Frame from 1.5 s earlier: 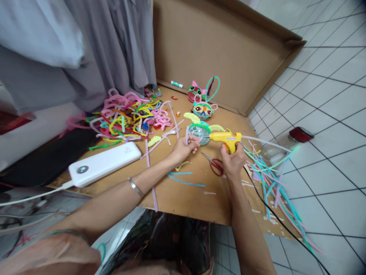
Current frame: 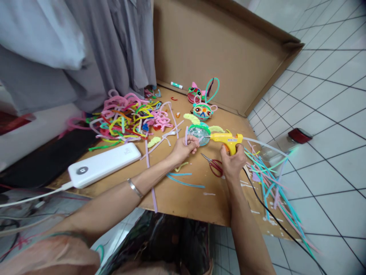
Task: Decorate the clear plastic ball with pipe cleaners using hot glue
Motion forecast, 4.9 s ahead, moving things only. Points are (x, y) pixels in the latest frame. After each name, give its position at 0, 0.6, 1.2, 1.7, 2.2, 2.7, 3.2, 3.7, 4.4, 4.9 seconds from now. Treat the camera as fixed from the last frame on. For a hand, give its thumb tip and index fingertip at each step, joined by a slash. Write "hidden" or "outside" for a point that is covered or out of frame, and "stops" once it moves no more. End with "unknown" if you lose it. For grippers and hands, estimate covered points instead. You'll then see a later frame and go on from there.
yellow hot glue gun: (229, 140) (227, 140) (227, 139) (229, 140) (229, 139) (229, 139) (230, 139) (228, 139) (231, 146) (231, 155)
right hand: (224, 146)/(230, 146) (223, 147)/(229, 146) (224, 147)/(230, 146) (225, 147)/(231, 146) (225, 146)/(230, 146) (224, 146)/(230, 146) (225, 146)/(231, 147) (224, 146)/(229, 147) (227, 150)/(234, 151) (216, 147)/(214, 149)

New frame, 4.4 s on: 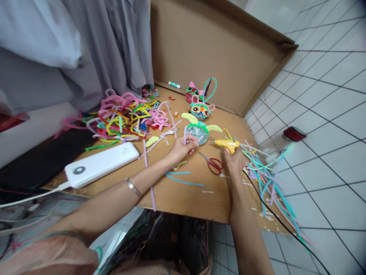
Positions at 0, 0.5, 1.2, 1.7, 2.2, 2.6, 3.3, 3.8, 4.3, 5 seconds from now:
yellow hot glue gun: (228, 144) (226, 153) stops
short light pink pipe cleaner: (185, 136) (187, 138) (201, 153) (201, 156) stops
left hand: (201, 143)/(196, 143) (203, 146)/(197, 145) (208, 149)/(200, 146) (207, 149)/(205, 150) (208, 150)/(203, 151) (207, 150)/(204, 151) stops
right hand: (225, 148)/(231, 149) (214, 146)/(212, 147) (209, 145)/(209, 149) (205, 147)/(207, 148) (205, 147)/(204, 148) (204, 147)/(204, 147) (204, 146)/(204, 149) (205, 147)/(204, 149) stops

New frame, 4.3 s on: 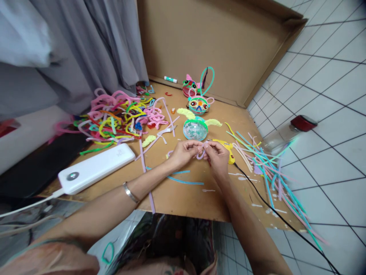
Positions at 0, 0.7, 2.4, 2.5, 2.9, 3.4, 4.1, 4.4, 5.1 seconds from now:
short light pink pipe cleaner: (201, 157) (200, 154) (197, 150) (196, 150) (200, 150) (200, 149) (202, 149) (202, 147) (193, 151)
left hand: (208, 148)/(205, 149) (208, 148)/(205, 150) (203, 142)/(199, 150) (203, 143)/(199, 150) (201, 147)/(200, 153) (200, 141)/(198, 150) (204, 146)/(201, 156) (202, 145)/(202, 153) (194, 132)/(194, 137)
right hand: (204, 143)/(204, 145) (206, 144)/(205, 146) (206, 143)/(201, 144) (206, 143)/(201, 144) (203, 146)/(203, 148) (206, 145)/(207, 148) (204, 147)/(204, 149) (206, 144)/(205, 145) (213, 140)/(210, 144)

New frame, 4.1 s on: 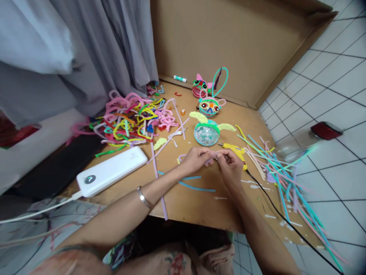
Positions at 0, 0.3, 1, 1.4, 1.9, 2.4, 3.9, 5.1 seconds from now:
yellow hot glue gun: (237, 151) (237, 151) (237, 151) (234, 149) (236, 151) (231, 149) (246, 158) (246, 158)
short light pink pipe cleaner: (215, 156) (214, 154) (205, 157) (205, 157) (205, 155) (191, 142) (195, 143) (195, 145)
clear plastic ball with green trim and yellow ears: (206, 133) (206, 133) (206, 133) (206, 133) (202, 127) (199, 123) (205, 131) (205, 129)
left hand: (217, 153)/(213, 163) (215, 152)/(214, 159) (207, 138)/(206, 143) (198, 139)/(201, 141) (198, 139)/(203, 141) (190, 121)/(194, 120) (197, 129)/(198, 124) (194, 127)/(197, 126)
right hand: (217, 154)/(217, 155) (219, 151)/(218, 152) (227, 148)/(223, 150) (240, 150)/(243, 153) (231, 153)/(241, 157) (228, 150)/(230, 147) (213, 134)/(216, 132) (211, 130)/(213, 124)

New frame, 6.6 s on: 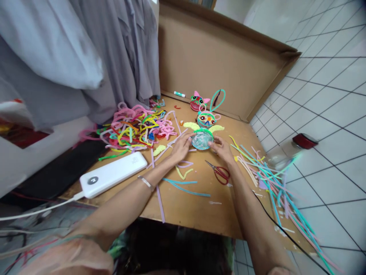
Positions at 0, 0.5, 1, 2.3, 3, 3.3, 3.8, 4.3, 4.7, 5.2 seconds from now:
short light pink pipe cleaner: (192, 150) (191, 151) (200, 164) (202, 165) (203, 157) (205, 152) stops
left hand: (193, 137)/(197, 135) (190, 135)/(193, 134) (203, 141)/(202, 151) (201, 155)/(206, 154) (208, 154)/(208, 153) (206, 153)/(207, 151) stops

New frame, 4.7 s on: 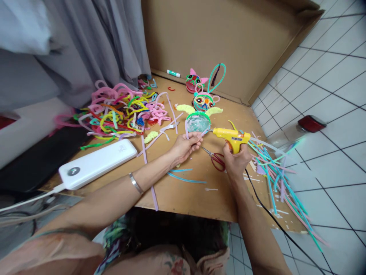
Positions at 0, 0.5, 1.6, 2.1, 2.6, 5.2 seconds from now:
yellow hot glue gun: (232, 137) (232, 137) (231, 137) (231, 137) (233, 137) (242, 136)

